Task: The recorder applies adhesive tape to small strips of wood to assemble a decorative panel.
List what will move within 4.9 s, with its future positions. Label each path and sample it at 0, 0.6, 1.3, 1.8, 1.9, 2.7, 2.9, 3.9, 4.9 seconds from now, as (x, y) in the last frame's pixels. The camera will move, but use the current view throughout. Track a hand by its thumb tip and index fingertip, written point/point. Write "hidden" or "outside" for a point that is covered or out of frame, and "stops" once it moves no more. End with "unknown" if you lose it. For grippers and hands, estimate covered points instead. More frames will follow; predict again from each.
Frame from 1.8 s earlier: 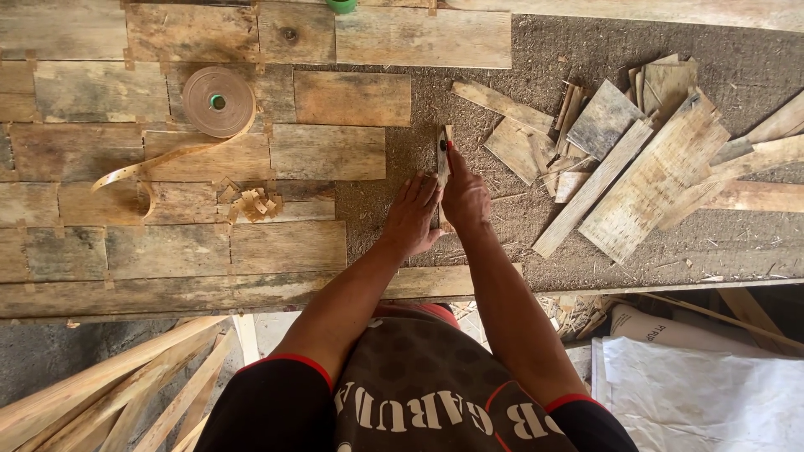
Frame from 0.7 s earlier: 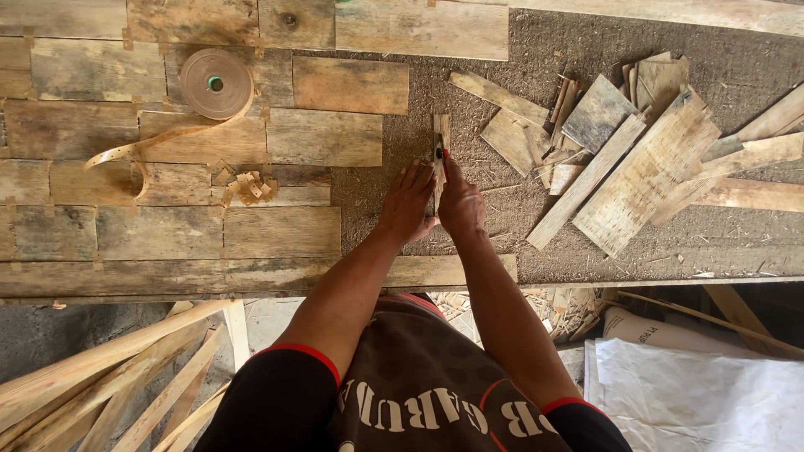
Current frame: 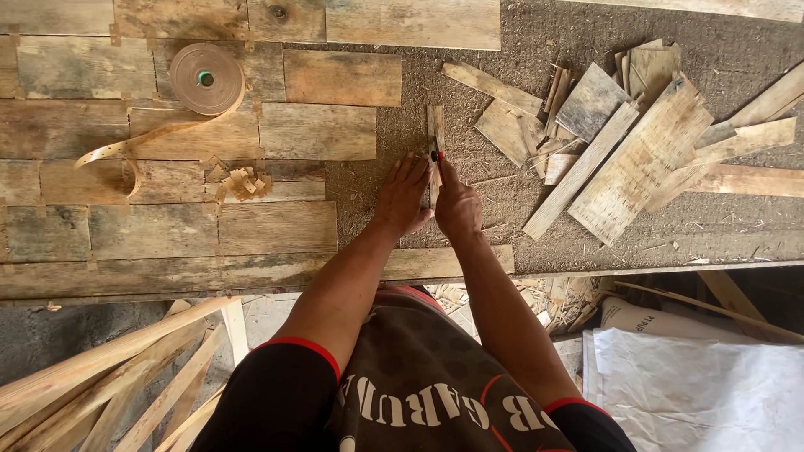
red utility knife: (440, 163) (441, 170) (445, 176) (447, 186) (446, 189) (444, 208) (444, 209) (448, 230) (461, 229)
right hand: (448, 186)/(446, 159) (448, 195)/(446, 166) (453, 201)/(449, 174) (454, 211)/(448, 187) (452, 212)/(448, 186) (452, 229)/(448, 204) (452, 230)/(448, 207) (454, 250)/(452, 224) (469, 248)/(462, 221)

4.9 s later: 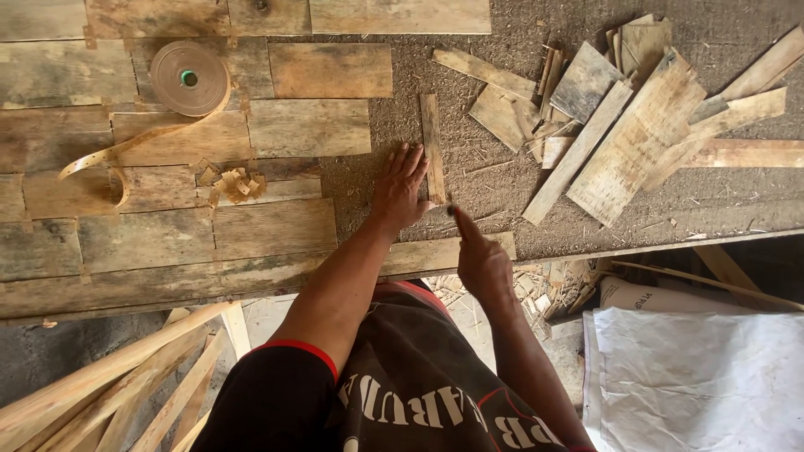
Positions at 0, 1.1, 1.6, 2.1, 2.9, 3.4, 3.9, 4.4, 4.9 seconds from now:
red utility knife: (457, 220) (440, 168) (442, 184) (447, 219) (448, 192) (439, 180) (440, 183) (442, 196) (442, 204)
light wood offcut strip: hidden hidden hidden (439, 147) (455, 139) stops
right hand: (466, 239)/(457, 212) (450, 187)/(444, 159) (450, 206)/(443, 179) (454, 240)/(452, 212) (456, 210)/(451, 184) (447, 201)/(445, 171) (446, 203)/(444, 176) (450, 217)/(447, 191) (449, 228)/(449, 202)

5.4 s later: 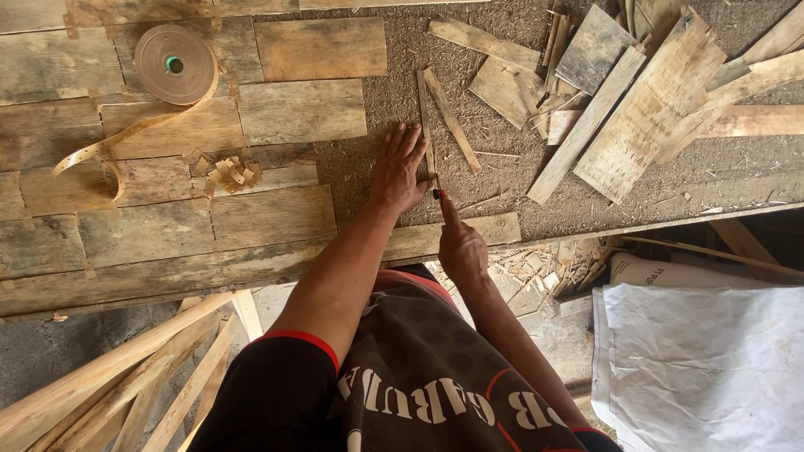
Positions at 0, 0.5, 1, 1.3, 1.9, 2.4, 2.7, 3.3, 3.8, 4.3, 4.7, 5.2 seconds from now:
red utility knife: (442, 201) (443, 216) (477, 207) (511, 154) (510, 172) (510, 172) (510, 172) (510, 172) (510, 172) (510, 172) (512, 159) (520, 162)
narrow dark wood strip: (426, 127) (424, 130) (427, 132) (427, 132) (427, 132) (436, 133) (437, 130) (443, 122) (419, 125) (414, 142) (413, 142) (424, 143)
light wood offcut strip: (452, 121) (452, 121) (452, 121) (452, 121) (452, 121) (452, 121) (452, 121) (452, 121) (452, 121) (452, 121) (474, 121) (474, 121)
left hand: (432, 186)/(425, 135) (433, 187)/(424, 136) (428, 184)/(424, 134) (404, 160)/(430, 133) (401, 174)/(396, 172) (349, 91)/(326, 55) (367, 69)/(340, 17) (372, 69)/(341, 18) (371, 70)/(344, 20) (379, 119)/(380, 96) (412, 168)/(426, 140) (413, 171)/(427, 141)
right hand: (450, 227)/(449, 196) (452, 244)/(453, 211) (484, 225)/(485, 200) (510, 196)/(516, 151) (447, 179)/(455, 165) (442, 175)/(448, 169) (446, 177)/(449, 178) (455, 172)/(457, 170) (448, 168)/(450, 175) (453, 161)/(467, 150) (497, 153)/(506, 153) (515, 176)/(528, 177)

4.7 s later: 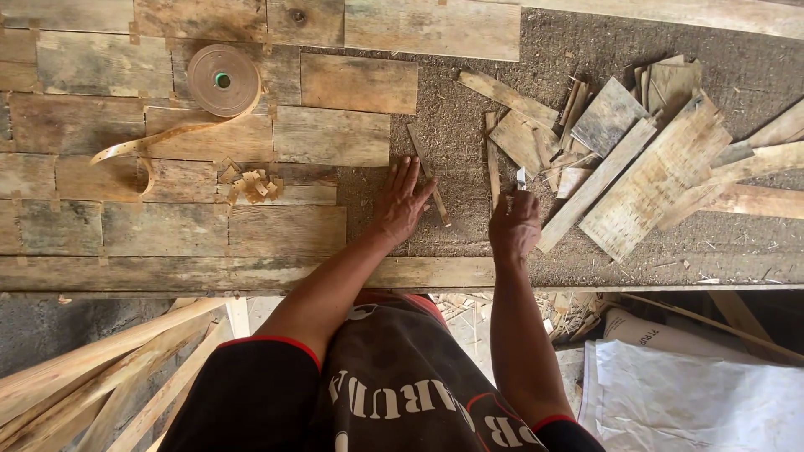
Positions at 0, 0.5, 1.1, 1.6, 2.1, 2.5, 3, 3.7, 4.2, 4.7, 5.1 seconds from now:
red utility knife: (520, 201) (527, 203) (444, 157) (438, 147) (438, 145) (437, 145) (437, 143) (436, 152) (438, 159) (441, 166) (452, 174)
left hand: (424, 199)/(440, 174) (424, 201)/(441, 175) (436, 202)/(432, 159) (440, 213)/(429, 157) (438, 211)/(429, 155) (436, 209)/(429, 155) (440, 215)/(428, 154) stops
right hand: (507, 194)/(515, 195) (521, 217)/(534, 219) (459, 188)/(447, 144) (452, 182)/(447, 138) (452, 181)/(447, 136) (451, 180)/(448, 136) (451, 178)/(447, 135) (455, 186)/(443, 141) (459, 189)/(443, 148) (458, 191)/(445, 155) (459, 192)/(448, 166)

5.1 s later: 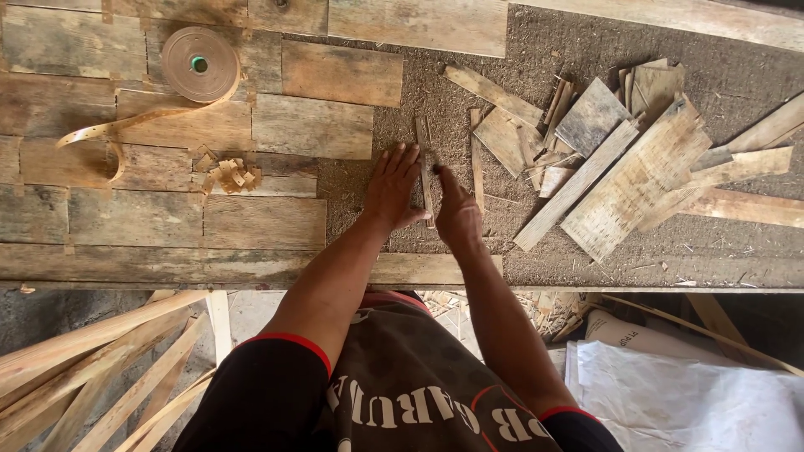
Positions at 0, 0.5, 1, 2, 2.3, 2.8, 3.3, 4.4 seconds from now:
red utility knife: (442, 176) (447, 205) (438, 205) (439, 215) (439, 220) (441, 234) (445, 248) (438, 187)
left hand: (427, 219)/(419, 157) (430, 225)/(419, 154) (410, 194)/(421, 152) (430, 214)/(420, 148) (429, 211)/(420, 148) (432, 216)/(421, 149) (428, 216)/(420, 148) (428, 198)/(422, 145)
right hand: (448, 194)/(439, 168) (461, 221)/(447, 196) (451, 230)/(440, 196) (453, 243)/(444, 204) (456, 249)/(447, 211) (456, 267)/(445, 229) (459, 271)/(453, 235) (445, 206)/(437, 177)

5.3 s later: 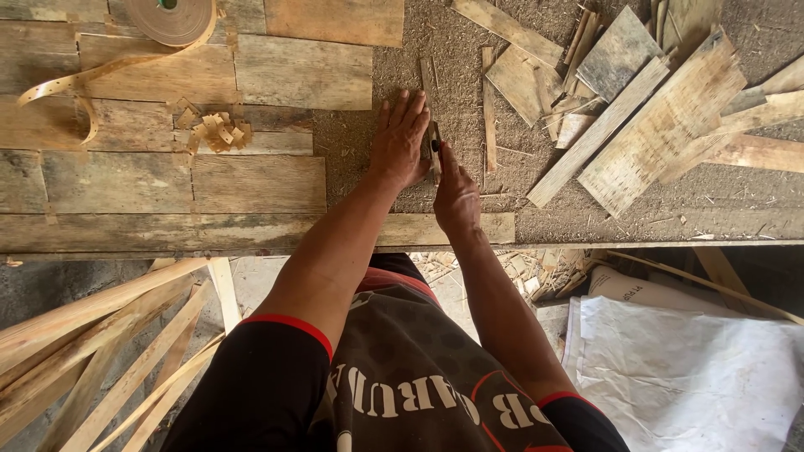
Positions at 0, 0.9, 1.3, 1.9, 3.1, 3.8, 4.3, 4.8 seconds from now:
red utility knife: (440, 153) (443, 169) (443, 176) (450, 204) (497, 153) (508, 172) stops
narrow dark wood strip: (430, 119) (432, 121) (430, 117) (432, 115) (436, 123) (436, 128) (438, 143) (393, 44)
left hand: (410, 129)/(428, 101) (416, 141)/(428, 102) (432, 160)/(425, 103) (434, 163)/(426, 100) (429, 162)/(431, 105) (345, 71)/(323, 24) (324, 42)/(295, 1) (318, 42)/(294, 5)
right hand: (451, 170)/(442, 141) (458, 192)/(448, 158) (461, 205)/(450, 165) (465, 235)/(455, 195) (497, 183)/(499, 145) (433, 178)/(449, 165) (455, 181)/(458, 178) (432, 67)/(424, 67)

